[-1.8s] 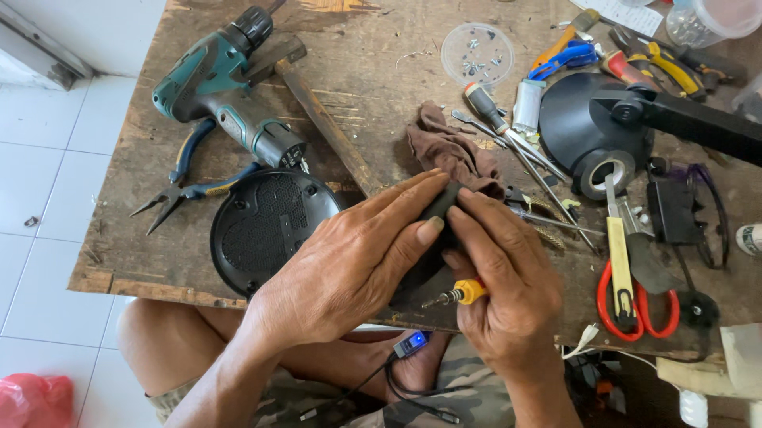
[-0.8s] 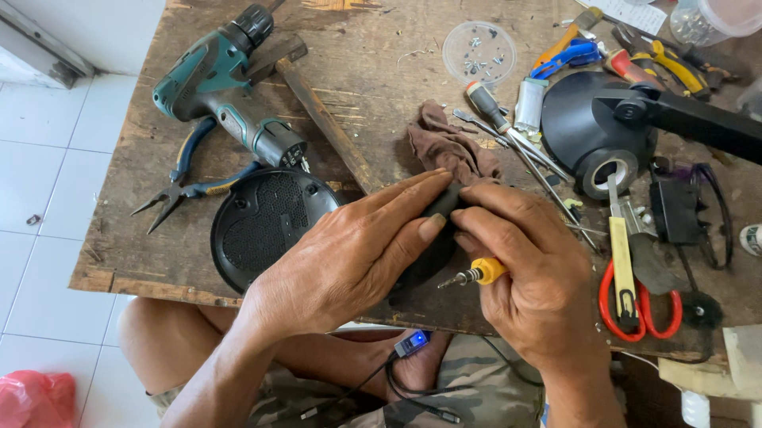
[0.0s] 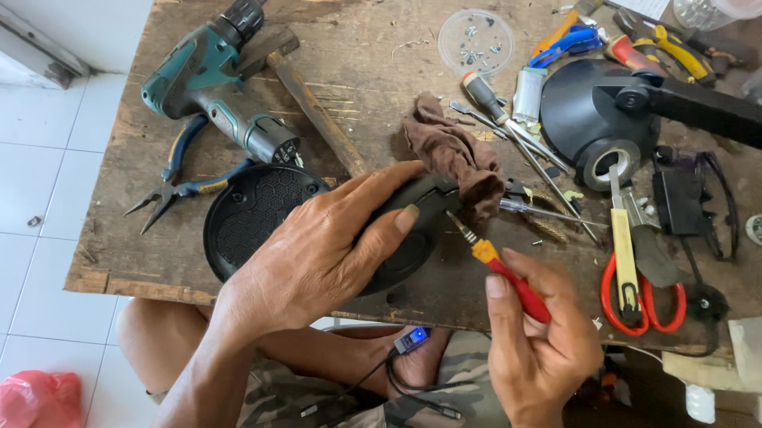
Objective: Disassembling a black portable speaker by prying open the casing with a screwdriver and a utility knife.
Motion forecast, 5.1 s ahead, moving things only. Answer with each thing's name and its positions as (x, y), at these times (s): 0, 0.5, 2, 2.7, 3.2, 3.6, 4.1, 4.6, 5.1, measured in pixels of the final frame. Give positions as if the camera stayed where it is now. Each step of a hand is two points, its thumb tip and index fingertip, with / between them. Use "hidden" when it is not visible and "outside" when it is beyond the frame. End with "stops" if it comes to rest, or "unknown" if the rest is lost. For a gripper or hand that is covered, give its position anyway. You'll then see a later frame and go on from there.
black round portable speaker: (411, 235) (426, 228) (428, 230) (429, 227) (423, 232) (422, 230) (423, 231) (420, 229) (411, 229)
red and yellow screwdriver: (500, 270) (488, 260) (497, 259) (498, 255) (490, 252) (475, 239) (483, 246) (478, 249) (506, 261)
left hand: (407, 216)/(422, 161) (422, 225)/(434, 175) (423, 232)/(435, 178) (419, 226)/(428, 174) (413, 222)/(423, 170) (415, 224)/(422, 170) (414, 225)/(427, 170) (415, 226)/(428, 172) (417, 233)/(418, 178)
right hand: (498, 280)/(509, 256) (510, 266)/(519, 238) (500, 255)/(541, 242) (478, 255)/(535, 232) (488, 254)/(503, 237) (479, 248)/(482, 229) (485, 250)/(489, 233) (492, 251)/(498, 230) (496, 267)/(510, 239)

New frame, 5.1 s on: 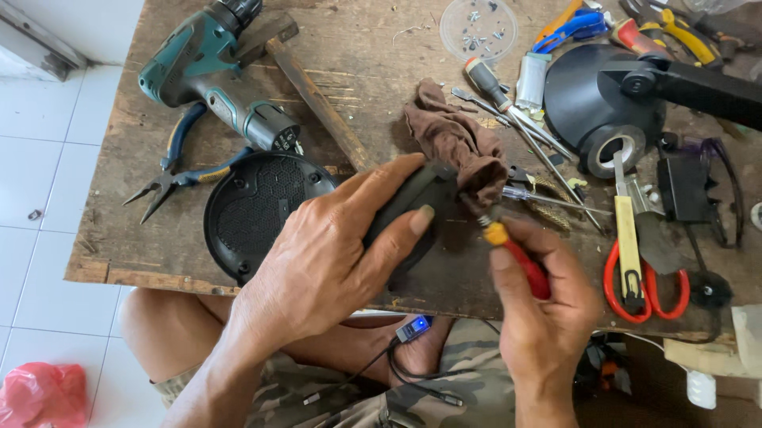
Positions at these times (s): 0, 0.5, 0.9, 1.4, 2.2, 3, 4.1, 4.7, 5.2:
black round portable speaker: (414, 214) (368, 218) (438, 208) (439, 195) (417, 219) (452, 228) (459, 223) (444, 226) (463, 224)
red and yellow screwdriver: (510, 247) (458, 254) (535, 216) (540, 156) (461, 283) (470, 308) (479, 308) (543, 267) (484, 318)
left hand: (420, 218)/(421, 163) (331, 185)/(343, 149) (362, 220)/(385, 163) (388, 231)/(395, 167) (353, 185)/(388, 160) (405, 248)/(428, 181) (425, 244)/(429, 179) (409, 208)/(424, 168) (432, 237)/(442, 173)
right hand: (500, 254)/(514, 226) (461, 254)/(446, 262) (547, 215)/(535, 206) (538, 170)/(521, 146) (461, 302)/(477, 284) (465, 304)/(472, 289) (467, 306)/(492, 290) (545, 276)/(566, 264) (470, 314)/(485, 298)

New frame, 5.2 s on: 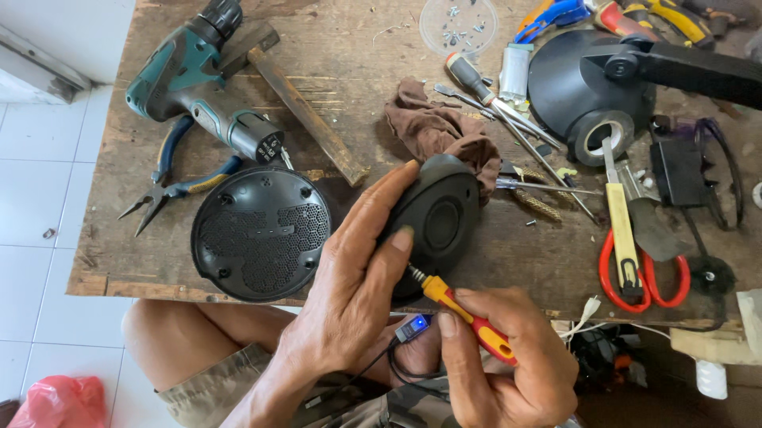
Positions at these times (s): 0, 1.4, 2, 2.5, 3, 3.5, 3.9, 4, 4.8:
black round portable speaker: (435, 219) (431, 224) (434, 234) (413, 228) (411, 185) (414, 179) (418, 182) (418, 184) (415, 178)
red and yellow screwdriver: (461, 311) (510, 246) (511, 264) (481, 246) (459, 211) (465, 218) (462, 210) (468, 211) (478, 211)
left hand: (402, 233)/(413, 169) (420, 216)/(421, 166) (436, 245)/(437, 200) (393, 209)/(411, 173) (402, 194)/(410, 147) (405, 183)/(416, 140) (412, 192)/(423, 145) (413, 192)/(424, 146) (407, 179)/(413, 133)
right hand: (447, 308)/(462, 292) (503, 251)/(493, 216) (484, 254)/(493, 239) (473, 245)/(473, 217) (475, 213)/(449, 209) (452, 220)/(456, 191) (469, 215)/(462, 235) (463, 217)/(460, 212) (519, 207)/(496, 187)

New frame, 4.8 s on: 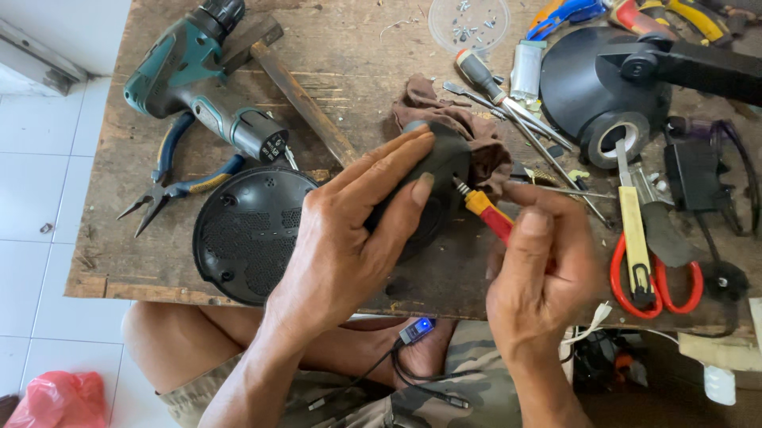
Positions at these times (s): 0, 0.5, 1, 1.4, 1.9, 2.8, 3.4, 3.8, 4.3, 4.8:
black round portable speaker: (431, 184) (428, 178) (429, 183) (431, 184) (432, 185) (444, 183) (450, 187) (445, 188) (429, 195) (416, 198)
red and yellow screwdriver: (494, 218) (495, 213) (505, 210) (512, 208) (505, 207) (529, 232) (516, 241) stops
left hand: (424, 186)/(430, 137) (423, 187)/(429, 134) (422, 184)/(425, 130) (425, 186)/(428, 132) (426, 187)/(427, 133) (438, 194)/(437, 137) (437, 198)/(448, 142) (426, 200)/(441, 144) (413, 194)/(426, 140) (399, 201)/(397, 138)
right hand: (540, 216)/(513, 192) (521, 210)/(535, 194) (501, 228)/(549, 202) (500, 244)/(559, 191) (546, 208)/(541, 175) (527, 247)/(564, 222) (512, 245)/(523, 252) (507, 238)/(523, 223) (537, 195)/(542, 167) (582, 198)/(573, 186)

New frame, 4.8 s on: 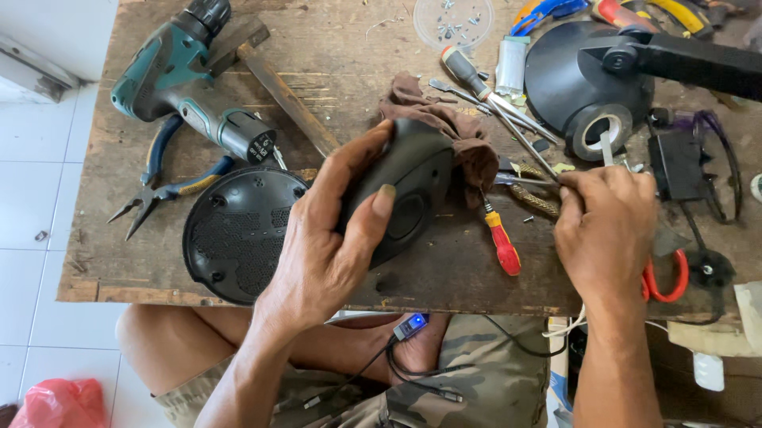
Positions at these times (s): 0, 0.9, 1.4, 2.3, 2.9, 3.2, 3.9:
black round portable speaker: (402, 193) (387, 198) (380, 189) (383, 185) (386, 189) (353, 201) (367, 206)
pale yellow utility knife: (608, 157) (608, 157) (608, 157) (608, 157) (608, 157) (608, 157) (609, 191)
brown cloth rag: (448, 124) (448, 124) (448, 124) (448, 124) (431, 115) (416, 119) (384, 149)
grey-handled long screwdriver: (483, 93) (483, 93) (483, 93) (493, 62) (454, 81) stops
left hand: (384, 195)/(382, 134) (351, 216)/(353, 161) (332, 204)/(342, 156) (334, 184)/(346, 145) (336, 196)/(344, 152) (281, 198)/(298, 167) (322, 175)/(348, 150)
right hand: (571, 190)/(561, 179) (541, 160)/(545, 157) (539, 158)/(534, 144) (550, 127)/(544, 116) (449, 182)/(447, 163) (439, 186)/(432, 168) (601, 196)/(615, 166)

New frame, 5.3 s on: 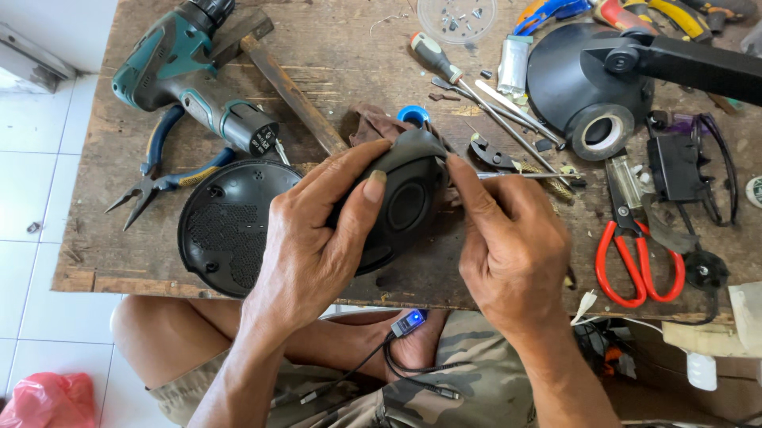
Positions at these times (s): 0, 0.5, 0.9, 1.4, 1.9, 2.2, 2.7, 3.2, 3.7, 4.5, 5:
black round portable speaker: (399, 202) (402, 209) (399, 206) (407, 216) (418, 223) (420, 223) (408, 220) (400, 214) (400, 211) (426, 223) (416, 228)
pale yellow utility knife: hidden (621, 223) (605, 214) (585, 204) (610, 207) (614, 211) (587, 232) (572, 193) (565, 196) stops
left hand: (376, 180)/(391, 145) (376, 194)/(393, 155) (376, 199)/(388, 153) (382, 212)/(404, 170) (391, 220)/(420, 180) (389, 218)/(424, 180) (371, 200)/(397, 158) (364, 192)/(383, 151) (380, 192)/(392, 149) (401, 199)/(402, 142) (377, 280)/(361, 174)
right hand: (481, 193)/(455, 161) (513, 192)/(459, 154) (489, 222)/(455, 167) (523, 197)/(460, 174) (543, 208)/(469, 189) (531, 215)/(470, 198) (514, 223)/(463, 188) (533, 178)/(539, 124) (335, 305)/(449, 191) (412, 318)/(505, 222) (425, 325)/(481, 228)

